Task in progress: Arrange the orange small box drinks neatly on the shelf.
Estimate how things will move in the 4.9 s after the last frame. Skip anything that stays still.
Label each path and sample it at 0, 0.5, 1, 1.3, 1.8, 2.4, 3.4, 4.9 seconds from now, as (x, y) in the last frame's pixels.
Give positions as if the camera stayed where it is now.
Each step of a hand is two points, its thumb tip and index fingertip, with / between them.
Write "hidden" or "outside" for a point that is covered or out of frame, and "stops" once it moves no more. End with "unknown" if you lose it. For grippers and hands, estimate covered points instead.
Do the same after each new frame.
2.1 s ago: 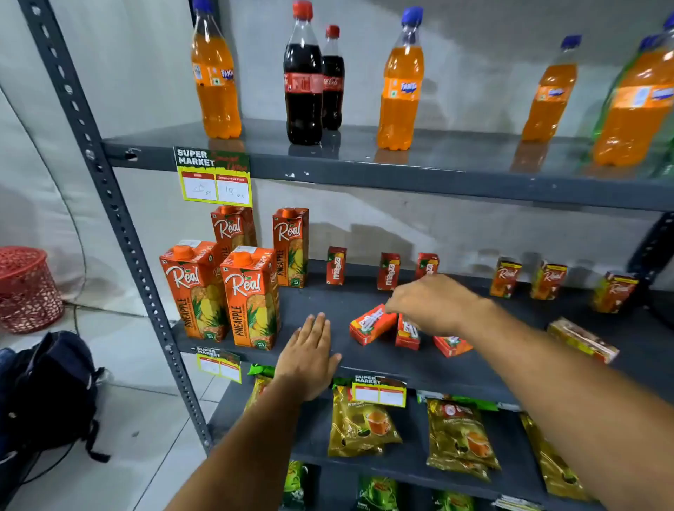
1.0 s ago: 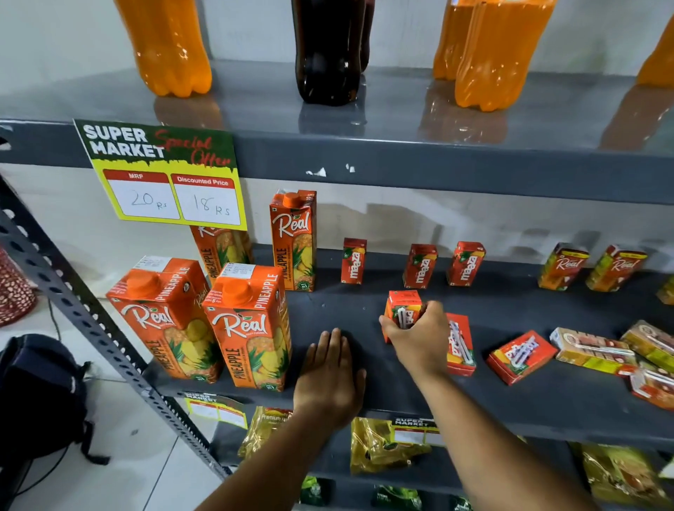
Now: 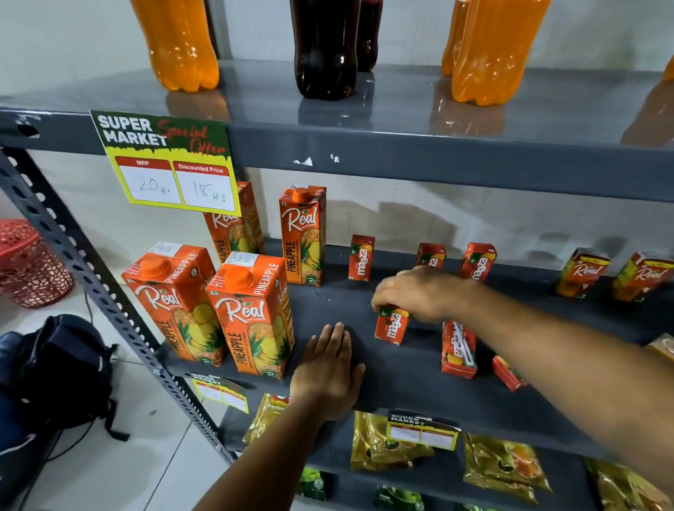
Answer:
small orange Maaza drink box: (458, 349) (457, 343) (457, 339) (451, 321) (452, 326) (449, 330) (454, 325) (454, 325)
small orange Maaza drink box: (509, 373) (509, 373) (509, 373) (509, 373) (509, 373) (509, 373) (536, 366) (521, 334)
left hand: (361, 360)/(344, 323) (360, 360)/(345, 323) (360, 358)/(345, 324) (360, 358)/(345, 323) (360, 359)/(345, 324) (361, 360)/(344, 325) (479, 396)/(461, 369) (483, 397)/(446, 360)
right hand: (412, 312)/(369, 300) (462, 380)/(465, 350) (437, 356)/(473, 357) (482, 331)/(469, 304) (461, 312)/(433, 300) (428, 306)/(463, 305) (547, 377)/(517, 342) (526, 331)/(501, 304)

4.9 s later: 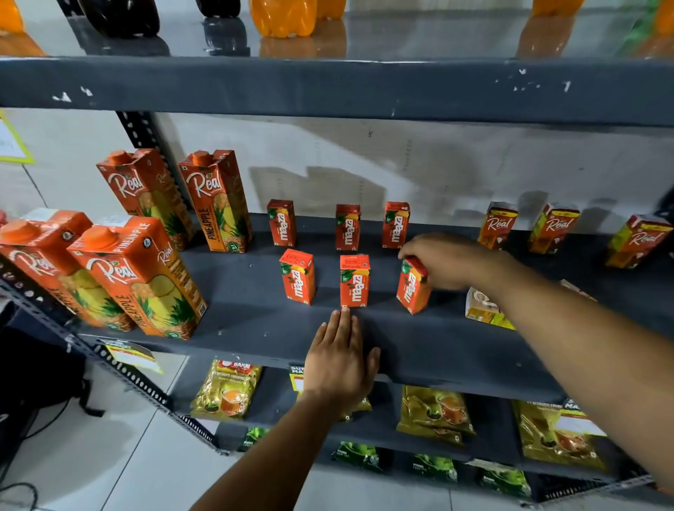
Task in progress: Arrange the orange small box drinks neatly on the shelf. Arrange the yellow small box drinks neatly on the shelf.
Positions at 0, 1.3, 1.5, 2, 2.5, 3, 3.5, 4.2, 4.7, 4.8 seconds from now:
small yellow Real juice box: (488, 309) (488, 309) (497, 308) (512, 289) (512, 287) stops
small yellow Real juice box: (575, 289) (575, 289) (575, 289) (575, 289) (575, 289) (575, 289) (575, 305) (573, 299) (578, 293) (580, 291)
left hand: (375, 345)/(352, 315) (492, 351)/(462, 315) (494, 352)/(460, 314) stops
right hand: (420, 282)/(400, 258) (544, 321)/(530, 291) (519, 327)/(517, 304) (514, 290)/(494, 275) (516, 282)/(505, 259) (534, 251)/(552, 233) (605, 335)/(614, 319) (603, 284)/(561, 273) (572, 277)/(607, 278) (574, 270)/(607, 261)

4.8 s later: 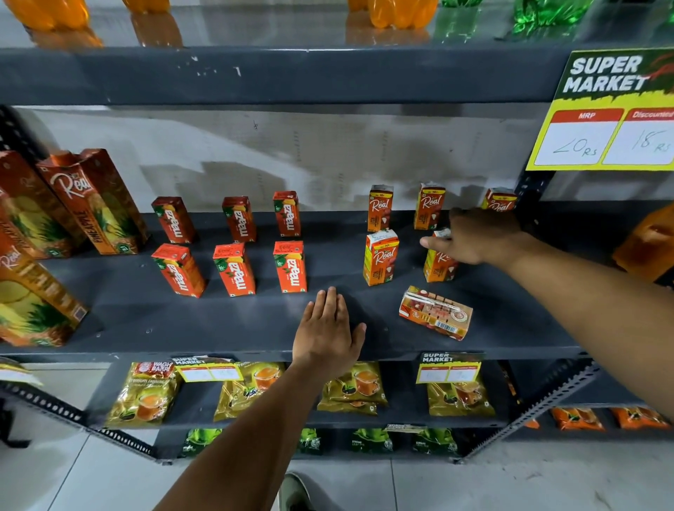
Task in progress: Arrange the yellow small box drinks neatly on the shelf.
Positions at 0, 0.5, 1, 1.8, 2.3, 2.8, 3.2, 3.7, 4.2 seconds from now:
small yellow Real juice box: (435, 312) (433, 311) (512, 278) (510, 253) (536, 246) (533, 246) (498, 254) (504, 261) (501, 264)
right hand: (421, 239)/(454, 230) (436, 337)/(448, 305) (526, 287)/(516, 262) (527, 264)/(521, 233) (517, 259)/(528, 264) (507, 257)/(521, 262) (477, 274)/(511, 279) (470, 277)/(519, 276) (497, 256)/(509, 242)

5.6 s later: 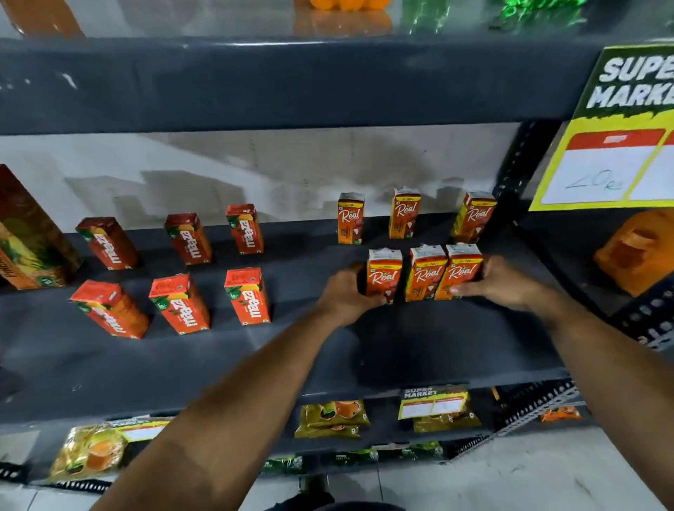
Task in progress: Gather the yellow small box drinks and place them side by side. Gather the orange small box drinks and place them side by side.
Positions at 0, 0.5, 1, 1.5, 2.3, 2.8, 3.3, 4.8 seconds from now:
small orange Maaza drink box: (110, 310) (110, 310) (110, 310) (110, 310) (110, 310) (110, 310) (110, 310) (98, 369)
small orange Maaza drink box: (180, 305) (180, 305) (180, 305) (180, 305) (180, 305) (180, 305) (180, 305) (151, 366)
small orange Maaza drink box: (247, 296) (247, 296) (247, 296) (247, 296) (247, 296) (247, 296) (247, 296) (198, 357)
small yellow Real juice box: (383, 275) (392, 276) (398, 310) (418, 335) (415, 337) stops
small yellow Real juice box: (424, 273) (425, 277) (433, 309) (454, 332) (452, 334) (458, 339) stops
small yellow Real juice box: (459, 271) (458, 275) (468, 307) (493, 328) (491, 332) (497, 336) (497, 336) hidden
left hand: (387, 302)/(373, 270) (406, 303)/(387, 279) (416, 342)/(394, 308) (439, 372)/(409, 333) (436, 381)/(400, 311) (318, 410)/(266, 352) (135, 345)/(99, 296) (132, 411)/(127, 366)
right hand: (452, 296)/(447, 268) (434, 311)/(430, 273) (442, 348)/(440, 308) (461, 371)/(462, 342) (467, 380)/(460, 327) (466, 498)/(464, 469) (252, 334)/(274, 269) (164, 409)/(165, 370)

